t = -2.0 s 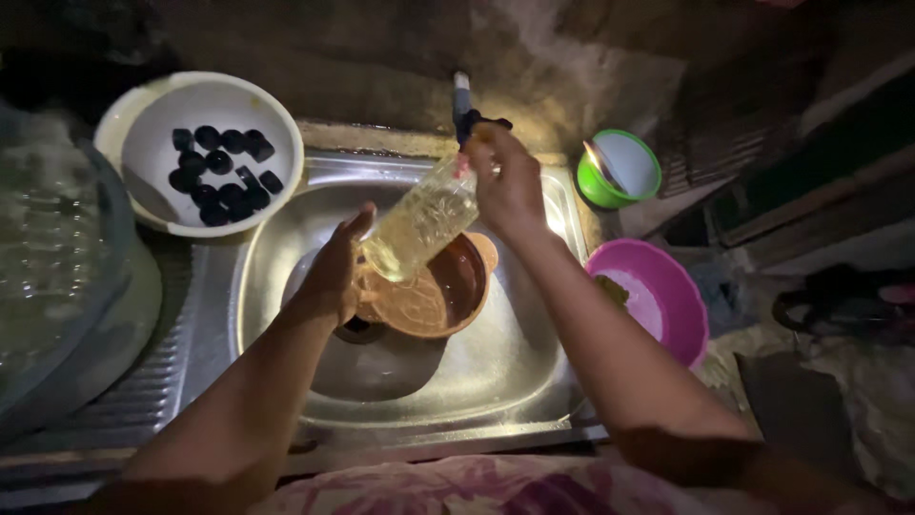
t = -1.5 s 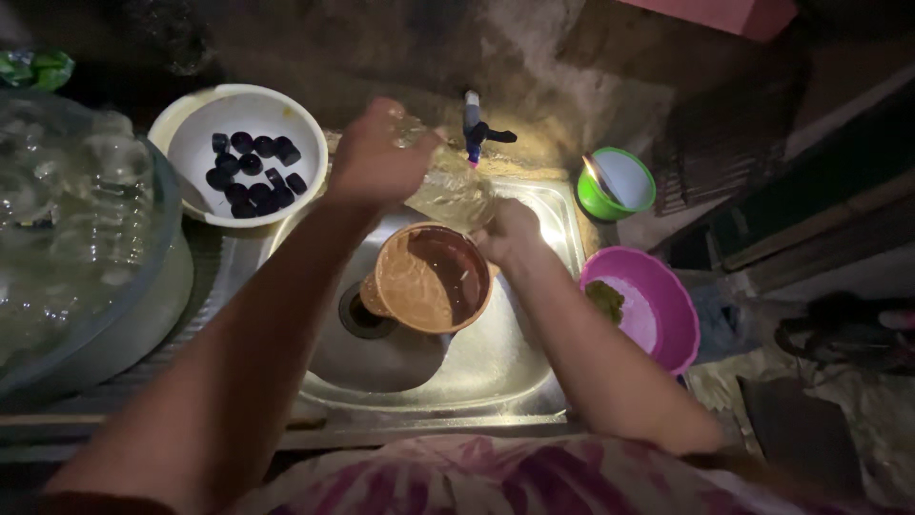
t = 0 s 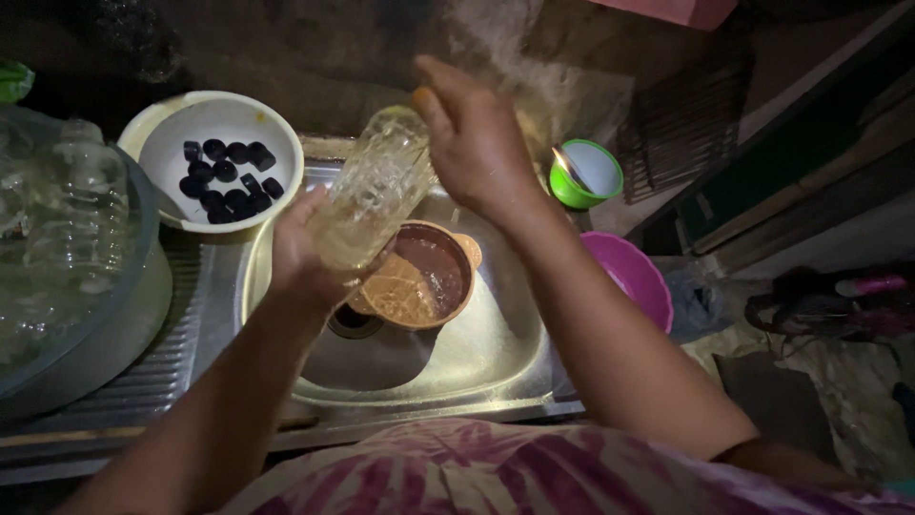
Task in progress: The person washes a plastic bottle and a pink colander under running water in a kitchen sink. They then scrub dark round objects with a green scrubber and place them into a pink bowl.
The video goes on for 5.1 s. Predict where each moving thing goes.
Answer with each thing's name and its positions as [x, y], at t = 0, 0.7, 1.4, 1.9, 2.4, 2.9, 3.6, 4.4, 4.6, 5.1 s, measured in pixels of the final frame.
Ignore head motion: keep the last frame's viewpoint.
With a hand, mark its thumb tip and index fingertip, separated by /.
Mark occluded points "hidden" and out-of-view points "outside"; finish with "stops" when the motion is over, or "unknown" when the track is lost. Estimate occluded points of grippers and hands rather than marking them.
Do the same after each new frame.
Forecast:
clear plastic bottle: [372, 189] [408, 177] [353, 206] [378, 195] [368, 219] [407, 209] [362, 211] [340, 218] [338, 233] [388, 195]
left hand: [341, 196]/[366, 186] [413, 164]/[372, 88] [281, 201]/[311, 201] [374, 163]/[337, 125] [326, 222]/[365, 216] [420, 197]/[382, 149] [305, 212]/[338, 219] [276, 210]/[321, 221] [294, 241]/[340, 243] [383, 167]/[335, 138]
right hand: [420, 97]/[423, 57] [457, 216]/[434, 207] [436, 129]/[431, 102] [441, 216]/[416, 211] [399, 125]/[395, 80] [437, 228]/[422, 224] [432, 124]/[427, 92] [404, 144]/[405, 107] [367, 156]/[358, 108] [455, 211]/[435, 199]

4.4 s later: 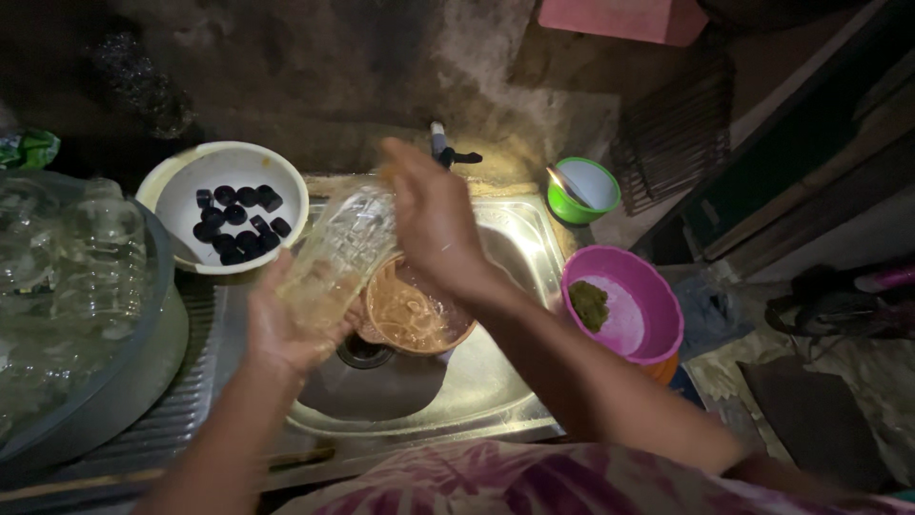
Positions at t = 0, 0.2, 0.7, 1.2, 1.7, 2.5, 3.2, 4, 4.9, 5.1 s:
clear plastic bottle: [340, 253] [339, 268] [386, 227] [403, 215] [403, 233] [303, 270] [321, 231] [322, 234] [340, 254] [359, 245]
left hand: [280, 252]/[324, 257] [300, 279]/[344, 276] [376, 202]/[330, 180] [430, 240]/[371, 172] [425, 258]/[389, 189] [242, 278]/[279, 288] [245, 215]/[216, 202] [260, 199]/[232, 206] [299, 262]/[337, 255] [294, 233]/[339, 224]
right hand: [392, 179]/[390, 145] [357, 195]/[346, 152] [453, 234]/[433, 224] [398, 255]/[384, 245] [375, 251]/[345, 248] [350, 195]/[345, 169] [386, 209]/[373, 207] [409, 205]/[394, 204] [372, 151]/[369, 128] [431, 160]/[427, 151]

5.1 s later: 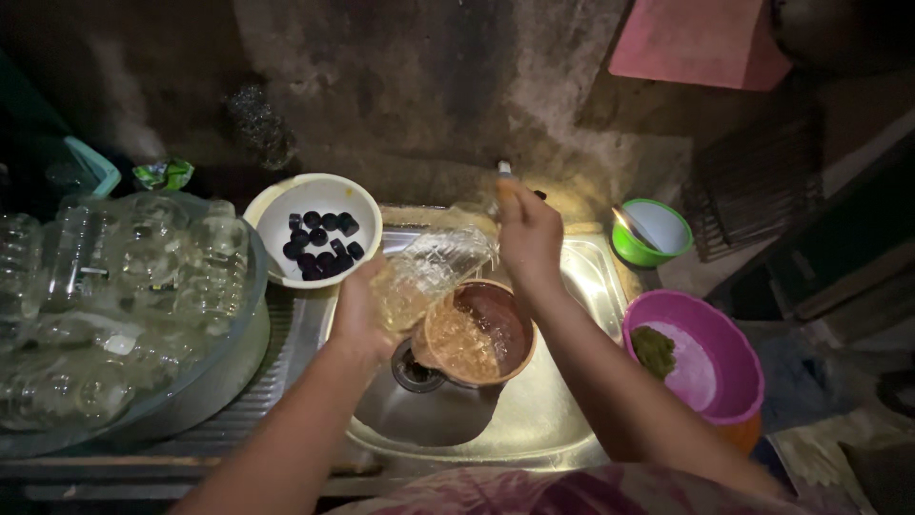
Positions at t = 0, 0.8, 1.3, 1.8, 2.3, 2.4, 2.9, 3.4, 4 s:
left hand: [379, 253]/[416, 248] [377, 280]/[408, 284] [418, 236]/[393, 228] [395, 257]/[406, 258] [380, 261]/[391, 268] [405, 237]/[383, 235] [389, 254]/[388, 255] [371, 256]/[397, 264] [388, 223]/[391, 229]
right hand: [503, 195]/[500, 187] [468, 197]/[470, 181] [531, 236]/[512, 231] [528, 211]/[518, 197] [520, 206]/[513, 195] [524, 243]/[511, 238] [525, 235]/[510, 221] [497, 201]/[493, 195] [517, 229]/[508, 239]

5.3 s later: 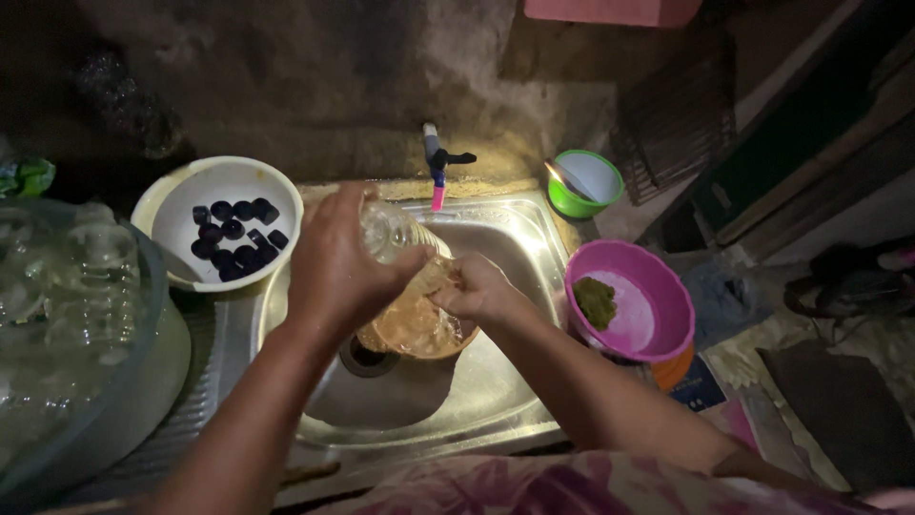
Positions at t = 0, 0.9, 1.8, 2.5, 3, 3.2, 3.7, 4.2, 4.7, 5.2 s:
clear plastic bottle: [403, 246] [419, 253] [398, 230] [432, 243] [432, 267] stops
left hand: [429, 254]/[373, 193] [425, 242]/[429, 251] [416, 215]/[421, 223] [414, 209]/[429, 218] [447, 255]/[418, 237] [445, 259]/[416, 238] [443, 261]/[414, 236] [440, 259]/[416, 238] [439, 259]/[416, 243] [409, 242]/[411, 262]
right hand: [439, 264]/[423, 259] [448, 168]/[456, 144] [450, 192]/[467, 185] [433, 244]/[459, 236] [462, 178]/[475, 171] [458, 171]/[467, 164] [464, 171]/[465, 166] [464, 170]/[464, 166] [472, 165]/[480, 159] [443, 292]/[454, 245]

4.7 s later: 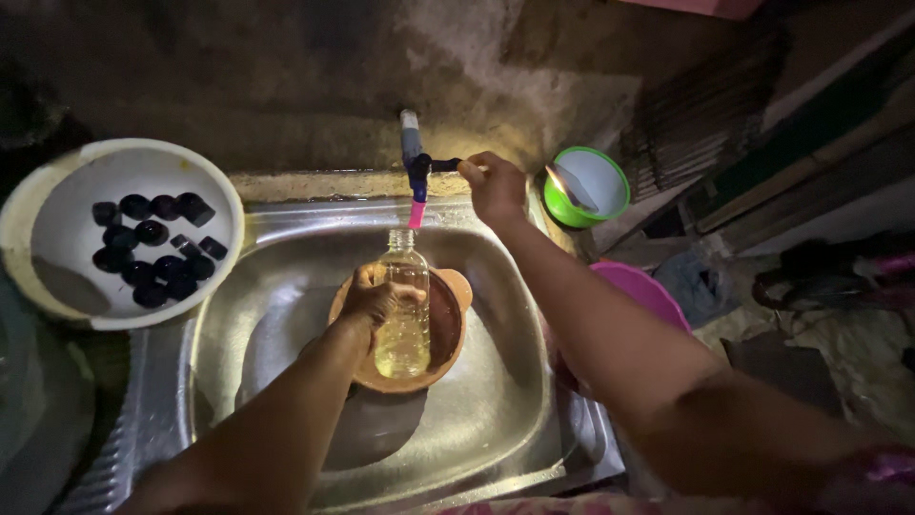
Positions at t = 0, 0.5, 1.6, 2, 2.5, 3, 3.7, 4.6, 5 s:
clear plastic bottle: [402, 306] [406, 306] [258, 322] [221, 361] [323, 404] outside outside outside outside
left hand: [420, 293]/[389, 266] [383, 273]/[383, 291] [377, 406]/[223, 269] [374, 441]/[152, 267] [423, 510]/[274, 319] outside/[695, 401] outside outside outside
right hand: [463, 170]/[473, 163] [427, 350]/[441, 281] [339, 423]/[438, 165] [321, 494]/[437, 197] outside/[531, 258] outside/[912, 475] outside outside outside

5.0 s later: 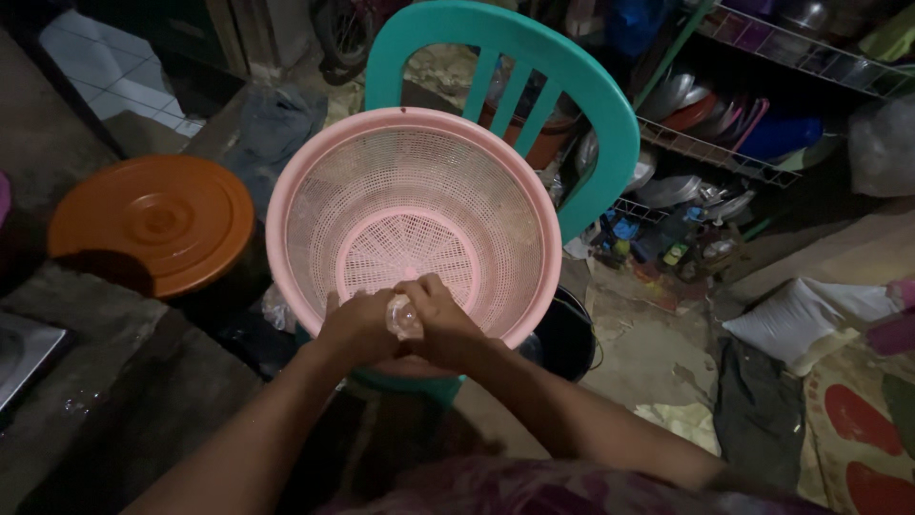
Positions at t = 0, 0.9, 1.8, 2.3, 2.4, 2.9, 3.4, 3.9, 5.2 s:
clear plastic bottle: [405, 318] [424, 332] hidden hidden hidden hidden hidden hidden hidden
left hand: [410, 352]/[404, 314] [380, 344]/[389, 320] outside outside outside outside unknown
right hand: [397, 349]/[395, 292] [411, 349]/[436, 310] outside outside outside outside outside outside outside

